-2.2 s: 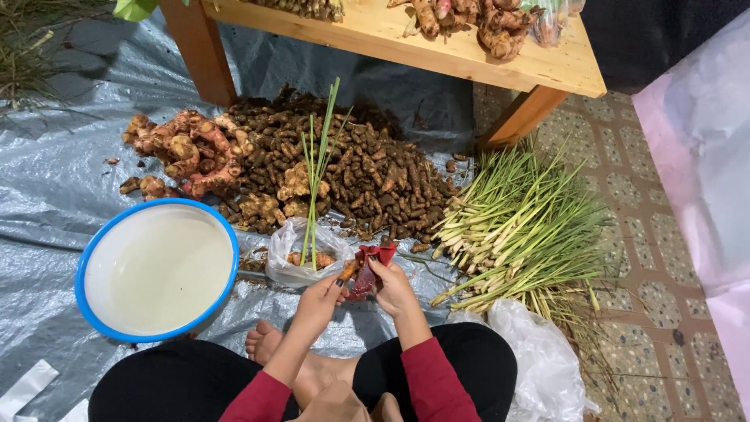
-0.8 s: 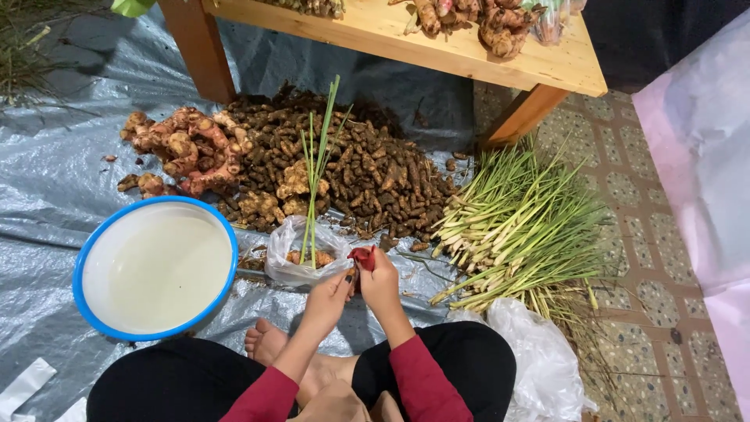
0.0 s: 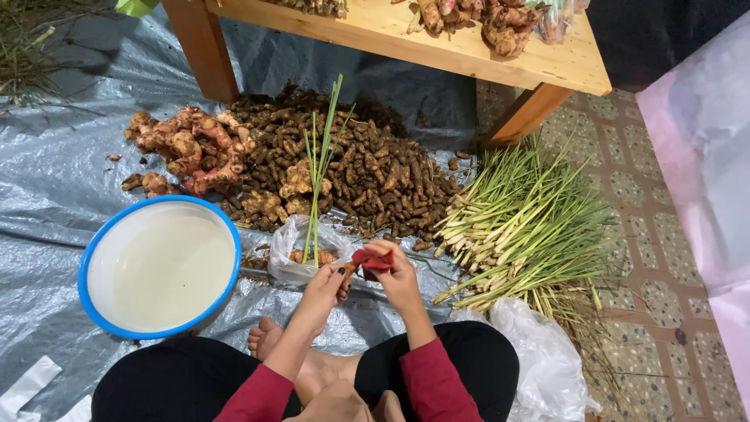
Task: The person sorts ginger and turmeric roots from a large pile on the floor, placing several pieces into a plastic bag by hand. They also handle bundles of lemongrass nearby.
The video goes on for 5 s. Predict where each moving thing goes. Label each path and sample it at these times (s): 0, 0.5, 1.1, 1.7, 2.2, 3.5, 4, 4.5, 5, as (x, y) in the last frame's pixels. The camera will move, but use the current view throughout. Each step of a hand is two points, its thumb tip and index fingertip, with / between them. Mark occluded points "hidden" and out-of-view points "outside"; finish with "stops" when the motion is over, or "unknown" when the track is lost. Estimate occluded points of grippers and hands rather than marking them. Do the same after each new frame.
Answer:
red cloth: (373, 261) (365, 266) (387, 253) (374, 268) (366, 264) (381, 257) (371, 260) (379, 255) (368, 262)
small orange turmeric root: (348, 271) (349, 270) (353, 269) (356, 276) (347, 272) (346, 267) (348, 266) (345, 258) (344, 256)
left hand: (342, 270)/(351, 268) (341, 273)/(352, 278) (338, 273)/(351, 271) (346, 284)/(357, 275) (336, 273)/(347, 273) (331, 272)/(338, 277) (344, 277)/(343, 277) (346, 274)/(343, 266) (348, 272)/(344, 264)
right hand: (362, 266)/(364, 247) (355, 266)/(357, 259) (390, 250)/(390, 241) (361, 259)/(367, 264) (356, 268)/(358, 263) (389, 254)/(391, 244) (366, 258)/(372, 249) (377, 257)/(382, 246) (370, 258)/(377, 250)

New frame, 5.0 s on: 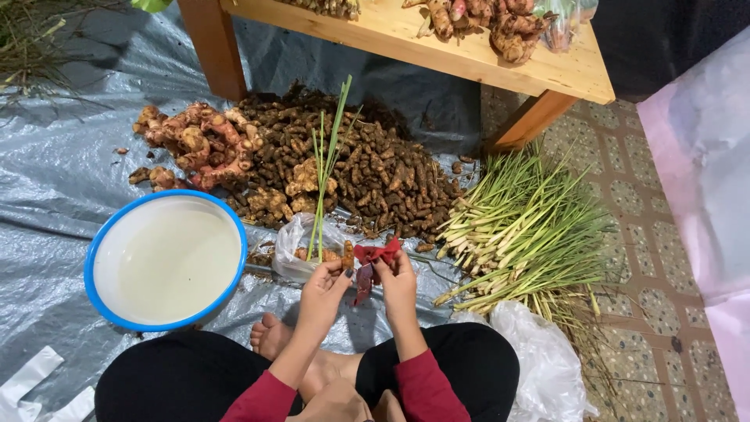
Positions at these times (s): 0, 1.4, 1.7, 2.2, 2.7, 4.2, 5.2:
red cloth: (371, 261) (355, 274) (362, 274) (362, 257) (362, 268) (368, 271) (359, 268)
small orange turmeric root: (348, 256) (342, 276) (348, 273) (351, 271) (349, 286) (348, 277) (346, 280)
left hand: (352, 271)/(348, 263) (342, 283)/(347, 283) (344, 280)/(349, 273) (347, 279)/(351, 272) (343, 291)/(355, 283) (341, 281)/(345, 280) (347, 289)/(343, 280)
right hand: (374, 258)/(381, 251) (349, 269)/(352, 269) (360, 275)/(360, 266) (365, 266)/(368, 253) (368, 266)/(363, 257) (363, 273)/(364, 273) (356, 272)/(361, 263)

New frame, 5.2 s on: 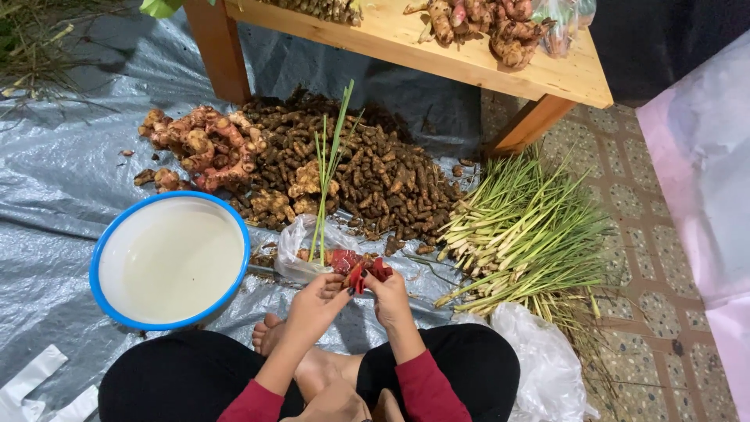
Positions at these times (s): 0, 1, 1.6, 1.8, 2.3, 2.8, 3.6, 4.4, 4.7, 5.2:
red cloth: (361, 270) (379, 273) (369, 279) (367, 282) (365, 272) (382, 262) (363, 277) (367, 278) (360, 276) (375, 264)
left hand: (350, 290)/(345, 281) (344, 296)/(348, 291) (344, 292)/(342, 279) (341, 289)/(344, 280) (337, 289)/(346, 277) (333, 291)/(340, 269) (336, 288)/(337, 282) (340, 287)/(337, 280) (340, 293)/(345, 285) (333, 283)/(335, 287)
right hand: (358, 273)/(363, 264) (380, 277)/(377, 261) (365, 282)/(358, 259) (363, 285)/(356, 267) (363, 271)/(361, 270) (392, 263)/(386, 261) (362, 282)/(359, 267) (367, 285)/(360, 262) (363, 279)/(361, 272) (380, 269)/(380, 253)

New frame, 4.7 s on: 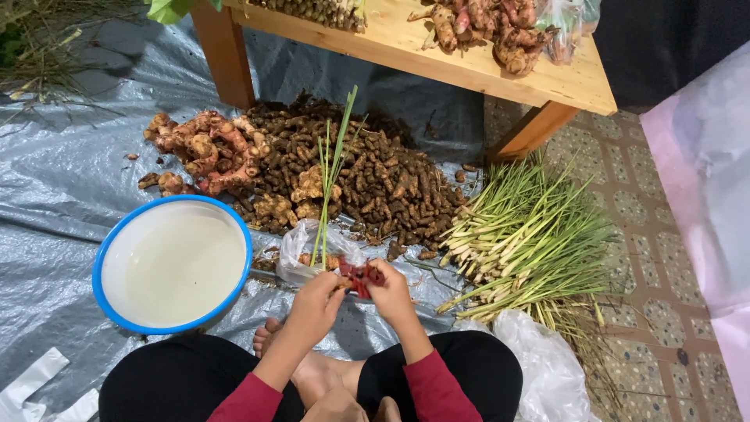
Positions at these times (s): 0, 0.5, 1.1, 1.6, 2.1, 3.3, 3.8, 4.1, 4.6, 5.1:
red cloth: (362, 278) (377, 266) (365, 268) (359, 284) (341, 322) stops
small orange turmeric root: (343, 282) (350, 275) (348, 282) (317, 263) (319, 249) hidden hidden hidden hidden hidden
clear plastic bag with lemongrass and roots: (319, 254) (319, 254) (319, 254) (319, 254) (319, 254) (322, 260) (319, 249) (333, 239) (340, 243) (339, 248)
left hand: (342, 294)/(346, 287) (335, 285)/(336, 289) (343, 294)/(343, 290) (310, 276)/(308, 268) (311, 256)/(311, 247) (309, 254)/(300, 235) (292, 230)/(292, 232) (303, 224)/(301, 223) (318, 236)/(321, 210) (333, 237)/(338, 220)
right hand: (365, 281)/(362, 274) (382, 271)/(382, 255) (368, 267)/(365, 261) (357, 286)/(361, 278) (361, 254)/(365, 251) (337, 262)/(347, 256) (347, 230)/(349, 228) (366, 221)/(369, 217) (375, 239)/(377, 226) (358, 245)/(354, 244)

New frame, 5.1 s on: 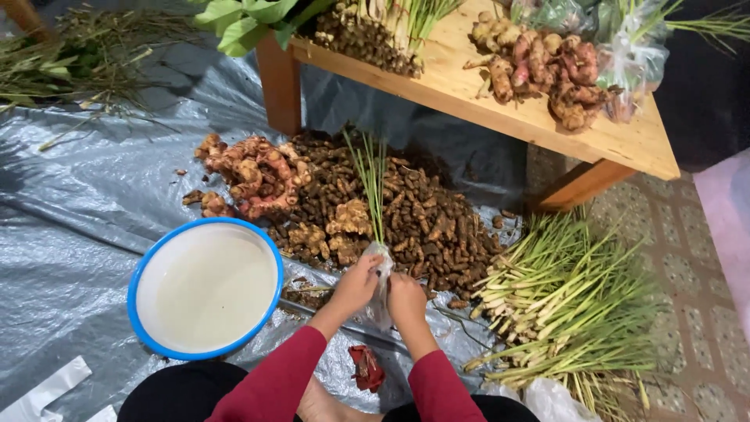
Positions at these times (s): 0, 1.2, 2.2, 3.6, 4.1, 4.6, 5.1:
red cloth: (366, 368) (366, 368) (366, 368) (396, 324) (369, 281) (360, 292) (376, 319)
knobby tan ginger clump: (307, 239) (307, 239) (326, 265) (366, 264) (375, 261) (374, 270) (358, 296)
left hand: (374, 274)/(380, 256) (316, 273)/(315, 252) (326, 270)/(322, 259) (348, 277)/(348, 272) (362, 289)/(359, 284) (361, 299)/(355, 293) (361, 307)/(356, 293)
right hand: (395, 282)/(391, 280) (325, 246)/(333, 241) (380, 264)/(377, 270) (407, 312)/(407, 294) (377, 301)/(367, 267) (378, 300)/(355, 276) (385, 313)/(366, 288)

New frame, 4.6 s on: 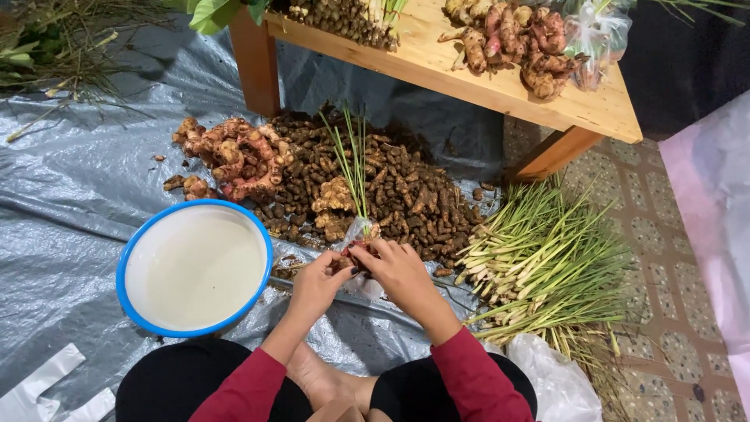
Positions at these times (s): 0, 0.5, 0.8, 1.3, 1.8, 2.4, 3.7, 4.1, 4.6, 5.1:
red cloth: (355, 260) (372, 286) (372, 291) (369, 284) (367, 280) (380, 286) (361, 292) (390, 308) (358, 309) (357, 309)
knobby tan ginger clump: (366, 244) (352, 270) (353, 271) (372, 256) (359, 249) (365, 253) (353, 250) (350, 254) (356, 259) (362, 259)
left hand: (356, 269)/(349, 265) (356, 277)/(351, 265) (356, 279)/(354, 263) (354, 276)/(352, 262) (346, 265)/(343, 259) (346, 275)/(343, 261) (338, 273)/(336, 271) (337, 272)/(336, 270) (342, 274)/(343, 271) (351, 282)/(346, 272)
right hand: (373, 268)/(349, 245) (380, 280)/(360, 258) (375, 277)/(360, 260) (372, 272)/(363, 263) (381, 270)/(378, 258) (396, 267)/(401, 255) (364, 282)/(356, 278) (396, 284)/(392, 272) (370, 290)/(371, 271) (364, 293)/(367, 285)

